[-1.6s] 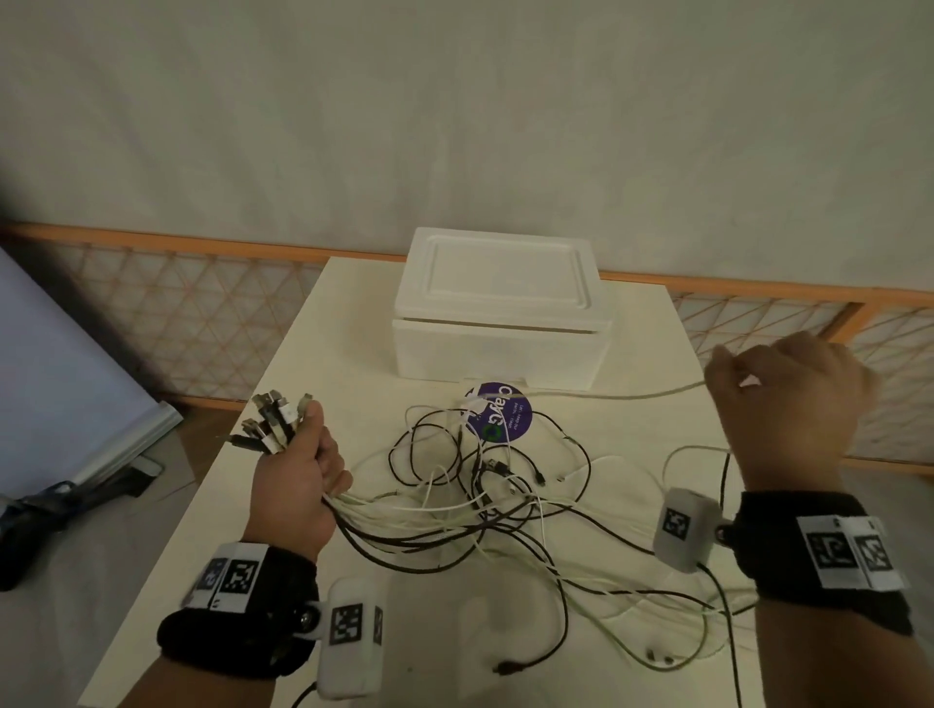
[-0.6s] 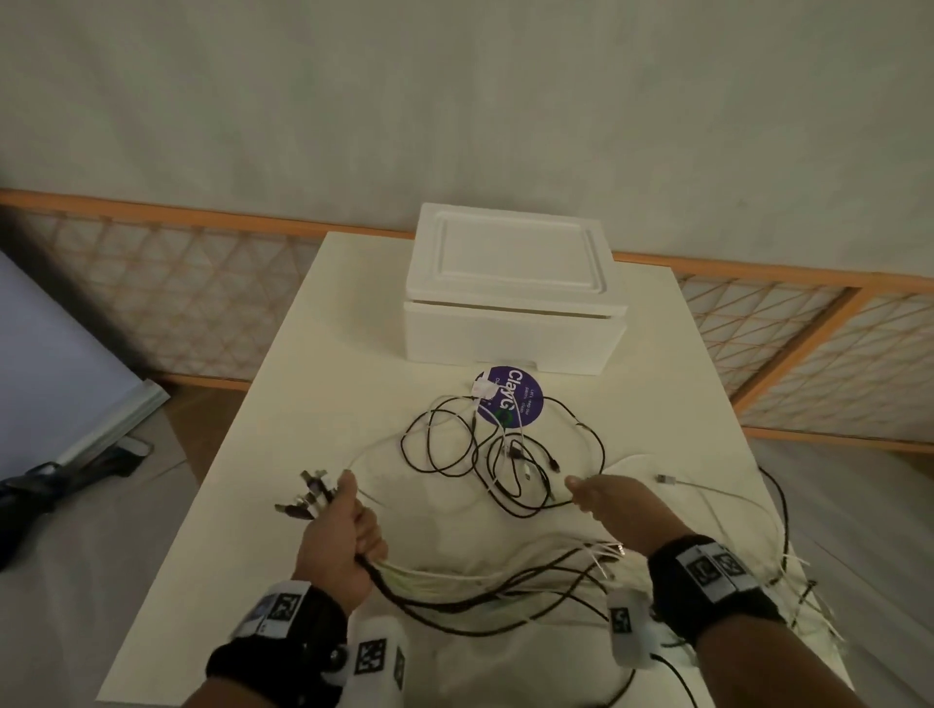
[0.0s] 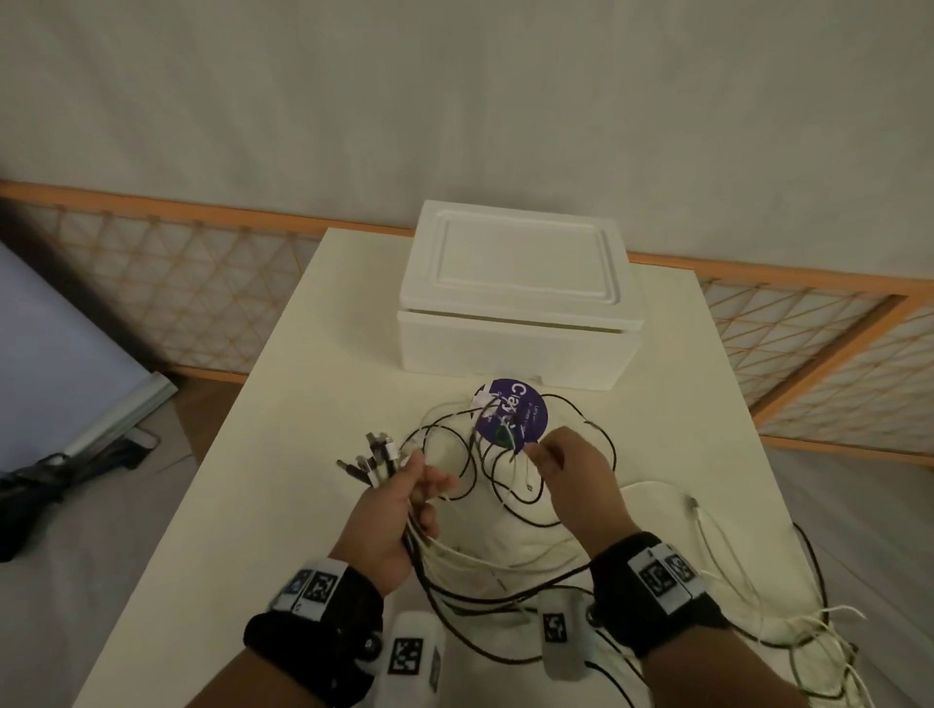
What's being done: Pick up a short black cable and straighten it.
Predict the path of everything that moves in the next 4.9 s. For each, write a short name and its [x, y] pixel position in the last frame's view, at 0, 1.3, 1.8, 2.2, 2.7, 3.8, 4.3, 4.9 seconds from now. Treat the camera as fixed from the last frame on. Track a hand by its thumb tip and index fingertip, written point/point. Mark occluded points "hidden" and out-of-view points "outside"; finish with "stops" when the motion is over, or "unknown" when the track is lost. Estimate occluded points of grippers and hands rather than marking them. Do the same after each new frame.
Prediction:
bundle of black and white data cables: [482, 584] [434, 569] [421, 581] [413, 584] [426, 584] [452, 604] [455, 587] [455, 587]
short black cable: [572, 423] [532, 430] [530, 441] [571, 456] [641, 581] [689, 547] stops
left hand: [421, 451]/[441, 477] [289, 442]/[282, 494] [265, 496]/[250, 521] [231, 509]/[209, 545] [263, 487]/[238, 523] [373, 476]/[377, 502] [392, 469]/[390, 491] [395, 472]/[391, 498]
right hand: [529, 444]/[542, 463] [575, 412]/[564, 409] [632, 367]/[648, 387] [721, 363]/[738, 414] [604, 474]/[666, 523] [466, 524]/[451, 503] [490, 483]/[499, 489] [514, 480]/[515, 487]

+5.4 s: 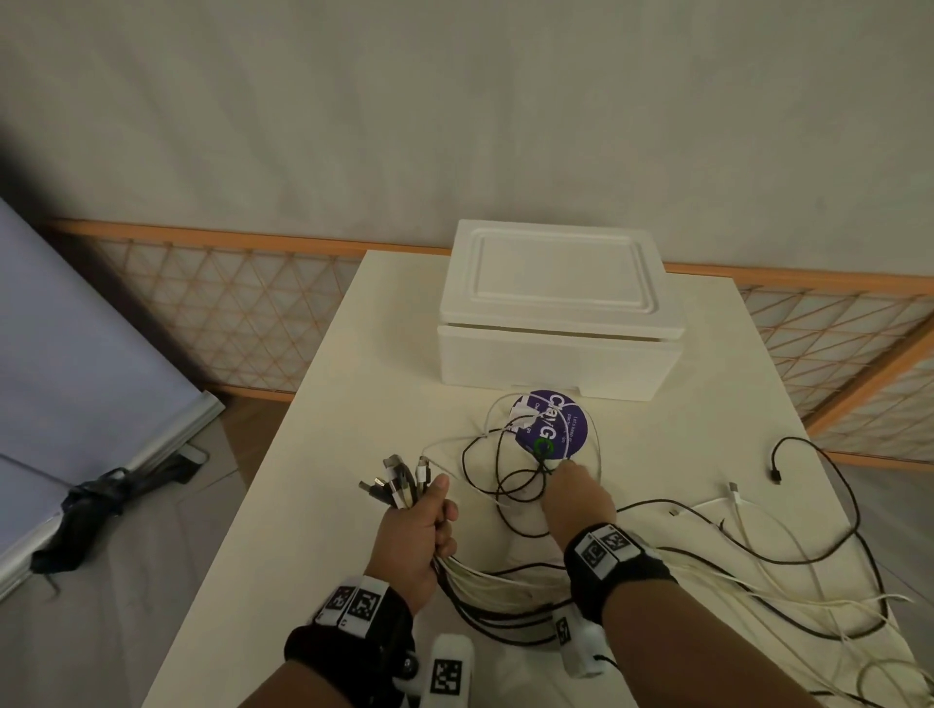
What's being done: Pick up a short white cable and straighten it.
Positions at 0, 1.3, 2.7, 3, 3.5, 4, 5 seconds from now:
bundle of black and white data cables: [496, 596] [490, 586] [463, 569] [459, 583] [473, 587] [452, 592] [469, 595]
thin black cable: [511, 474] [537, 509] [489, 408] [564, 425] [481, 512] [450, 495] hidden
thin white cable: [511, 413] [511, 413] [511, 413] [511, 413] [511, 413] [498, 455] [440, 478]
left hand: [446, 479]/[440, 505] [382, 460]/[378, 512] [315, 444]/[359, 427] [316, 472]/[342, 458] [383, 461]/[370, 480] [441, 541]/[425, 512] [424, 459]/[450, 468]
right hand: [562, 481]/[562, 476] [603, 451]/[604, 450] [667, 360]/[659, 363] [807, 335]/[778, 345] [647, 428]/[646, 378] [507, 406]/[518, 455] [443, 475]/[473, 487]

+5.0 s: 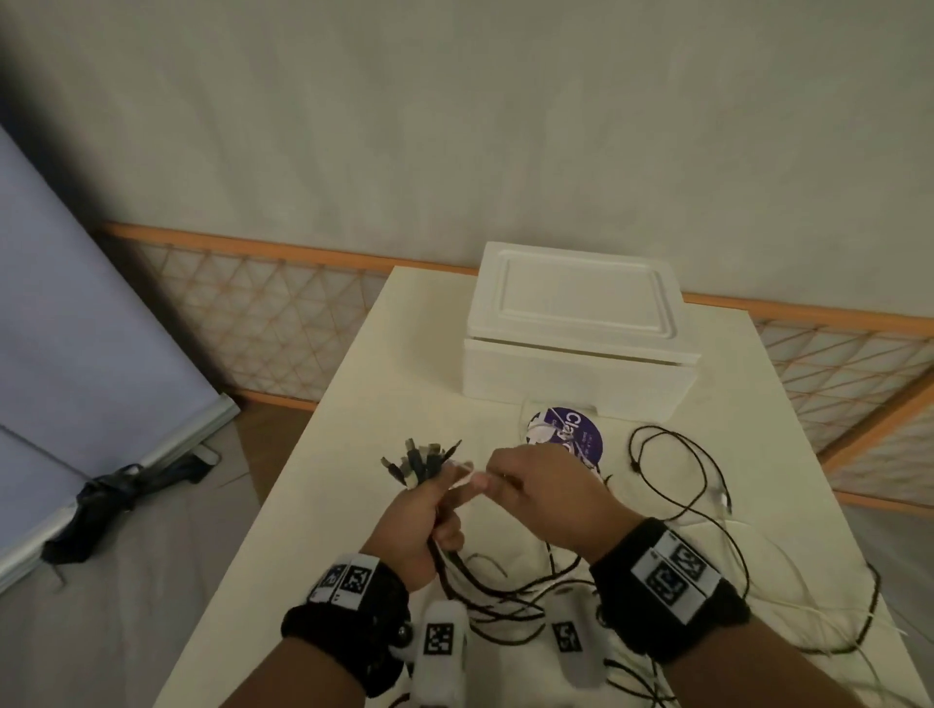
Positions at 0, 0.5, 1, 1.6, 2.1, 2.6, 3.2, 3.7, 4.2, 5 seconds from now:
bundle of black and white data cables: [489, 596] [507, 561] [514, 548] [490, 573] [511, 559] [543, 534] [534, 542] [540, 566] [520, 537] [492, 536]
thin white cable: [474, 474] [544, 529] [590, 521] hidden hidden hidden hidden hidden hidden hidden
left hand: [451, 462]/[475, 473] [405, 441]/[417, 433] [366, 438]/[379, 434] [457, 446]/[440, 474] [312, 451]/[317, 485] [450, 405]/[449, 452] [387, 439]/[390, 480] [541, 504]/[551, 489] [522, 445]/[528, 429] [451, 446]/[467, 432]
right hand: [474, 475]/[499, 489] [628, 547]/[671, 581] [733, 558]/[760, 588] [483, 532]/[485, 499] [763, 541]/[772, 534] [563, 548]/[554, 522] [671, 592]/[668, 516] [494, 461]/[475, 437] [487, 544]/[470, 455] [465, 525]/[473, 525]

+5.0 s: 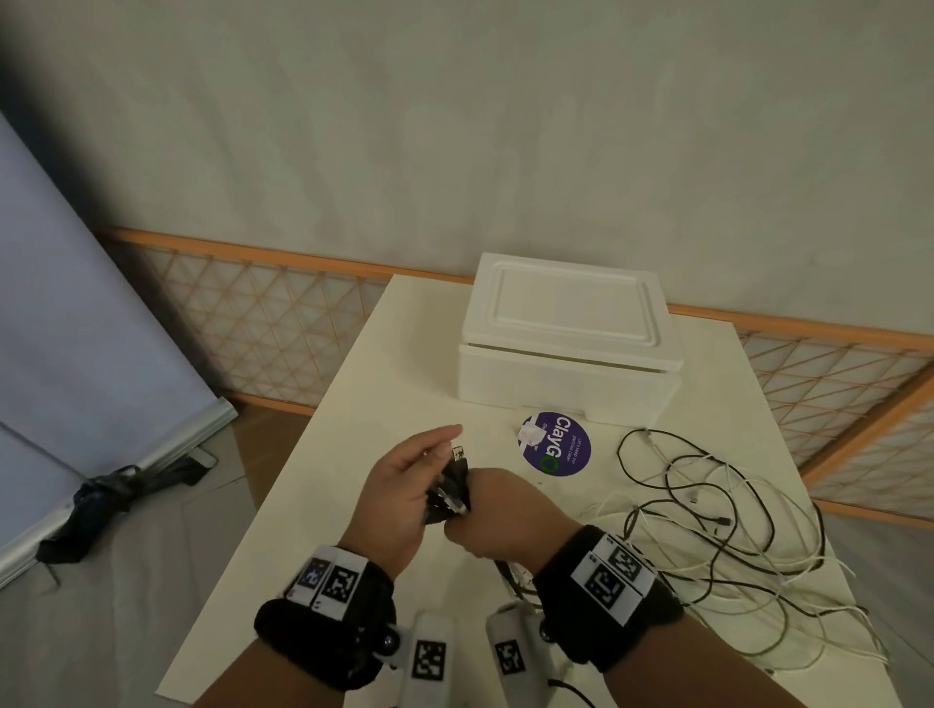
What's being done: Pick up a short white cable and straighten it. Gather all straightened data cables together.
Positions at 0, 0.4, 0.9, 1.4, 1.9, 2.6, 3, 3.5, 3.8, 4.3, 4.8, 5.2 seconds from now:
bundle of black and white data cables: [482, 526] [452, 512] [460, 493] [476, 491] [474, 497] [467, 494] [467, 494] [474, 494] [466, 497] [457, 513] stops
left hand: [445, 442]/[460, 428] [409, 428]/[446, 429] [427, 466]/[434, 447] [440, 439]/[441, 451] [446, 421]/[469, 427] [437, 416]/[460, 410] [423, 420]/[443, 406] [404, 419]/[426, 388] [477, 506]/[483, 460] [468, 472]/[464, 459] [447, 440]/[465, 452] [440, 431]/[458, 427]
right hand: [457, 516]/[464, 517] [407, 496]/[410, 483] [424, 502]/[422, 483] [439, 488]/[439, 474] [430, 479]/[432, 470] [416, 468]/[423, 463] [414, 480]/[425, 449] [417, 471]/[426, 434] [410, 461]/[418, 419] [396, 483]/[397, 429] [453, 387]/[448, 400] [503, 380]/[491, 391]

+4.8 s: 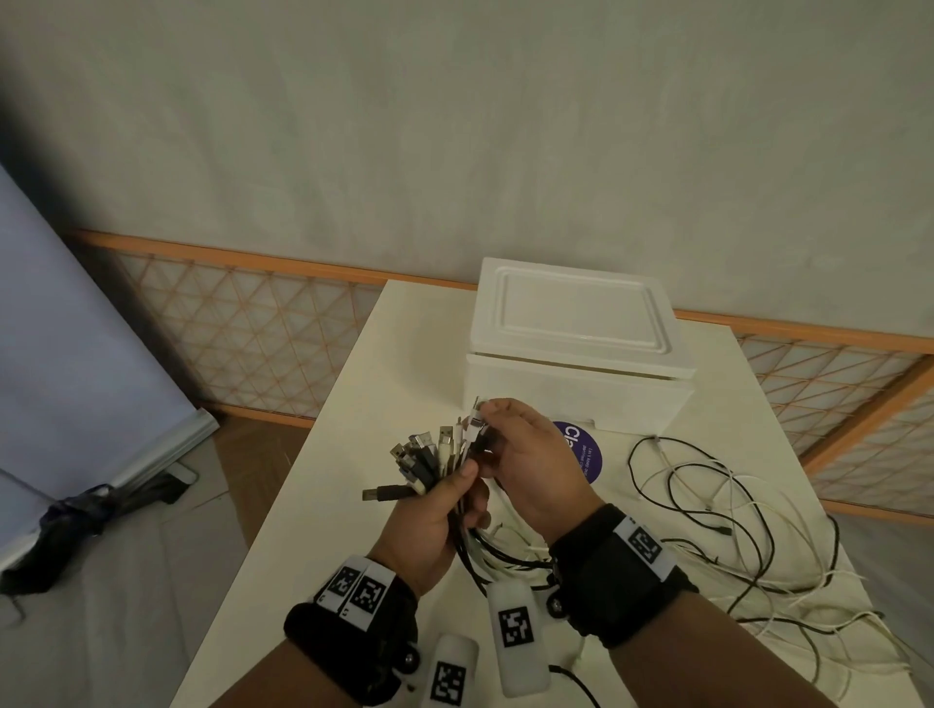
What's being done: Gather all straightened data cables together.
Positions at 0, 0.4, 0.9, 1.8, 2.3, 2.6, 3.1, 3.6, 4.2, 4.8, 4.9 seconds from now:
bundle of black and white data cables: [482, 540] [483, 544] [485, 544] [466, 525] [473, 556] [469, 553] [476, 556] [476, 556] [482, 558] [482, 572] [483, 574]
left hand: [473, 461]/[490, 473] [461, 451]/[480, 446] [476, 463]/[482, 446] [453, 456]/[446, 478] unknown
right hand: [478, 404]/[473, 418] [528, 396]/[517, 407] [463, 433]/[467, 436] [441, 530]/[438, 470] [405, 490]/[379, 472] [411, 444]/[412, 466] [416, 475]/[407, 477] [392, 488]/[379, 436] [475, 461]/[456, 417] [428, 466]/[410, 452] [417, 479]/[402, 436]

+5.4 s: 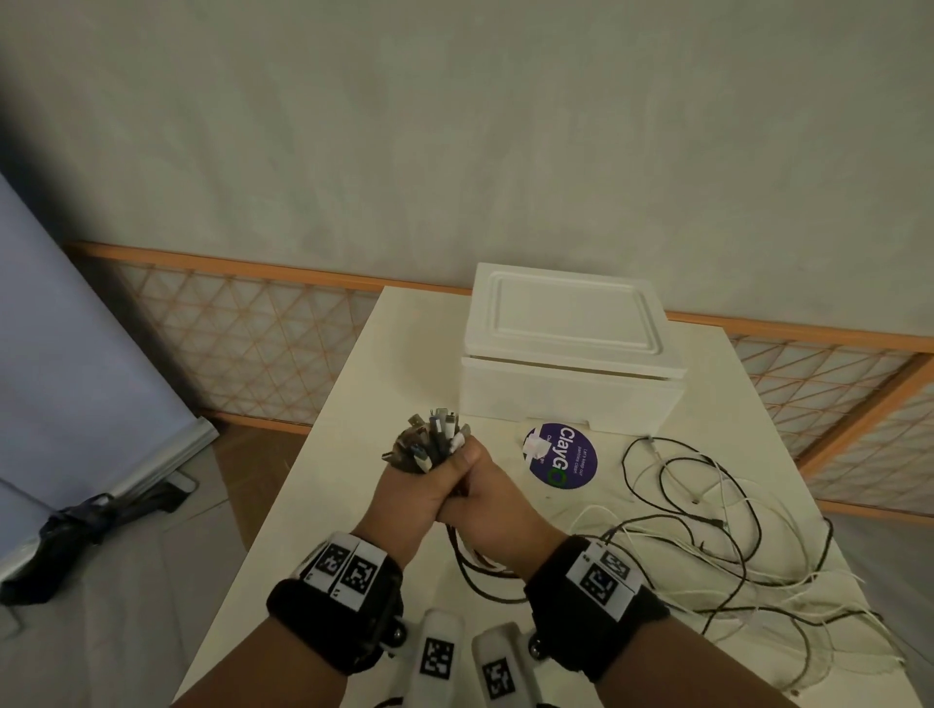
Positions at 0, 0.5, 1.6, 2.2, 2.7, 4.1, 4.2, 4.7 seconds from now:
bundle of black and white data cables: [467, 540] [470, 500] [469, 500] [472, 504] [476, 532] [476, 528] [478, 528] [485, 533]
left hand: [469, 445]/[461, 426] [390, 387]/[422, 380] [441, 405]/[471, 408] [459, 488]/[456, 426] [478, 499]/[480, 455] [440, 436]/[468, 444] [455, 442]/[481, 444] [477, 532]/[497, 453]
right hand: [431, 497]/[422, 440] [426, 460]/[437, 438] [438, 453]/[443, 442] [413, 467]/[421, 447] [438, 510]/[415, 498] [419, 512]/[419, 499] [414, 505]/[406, 489] [435, 536]/[407, 522]

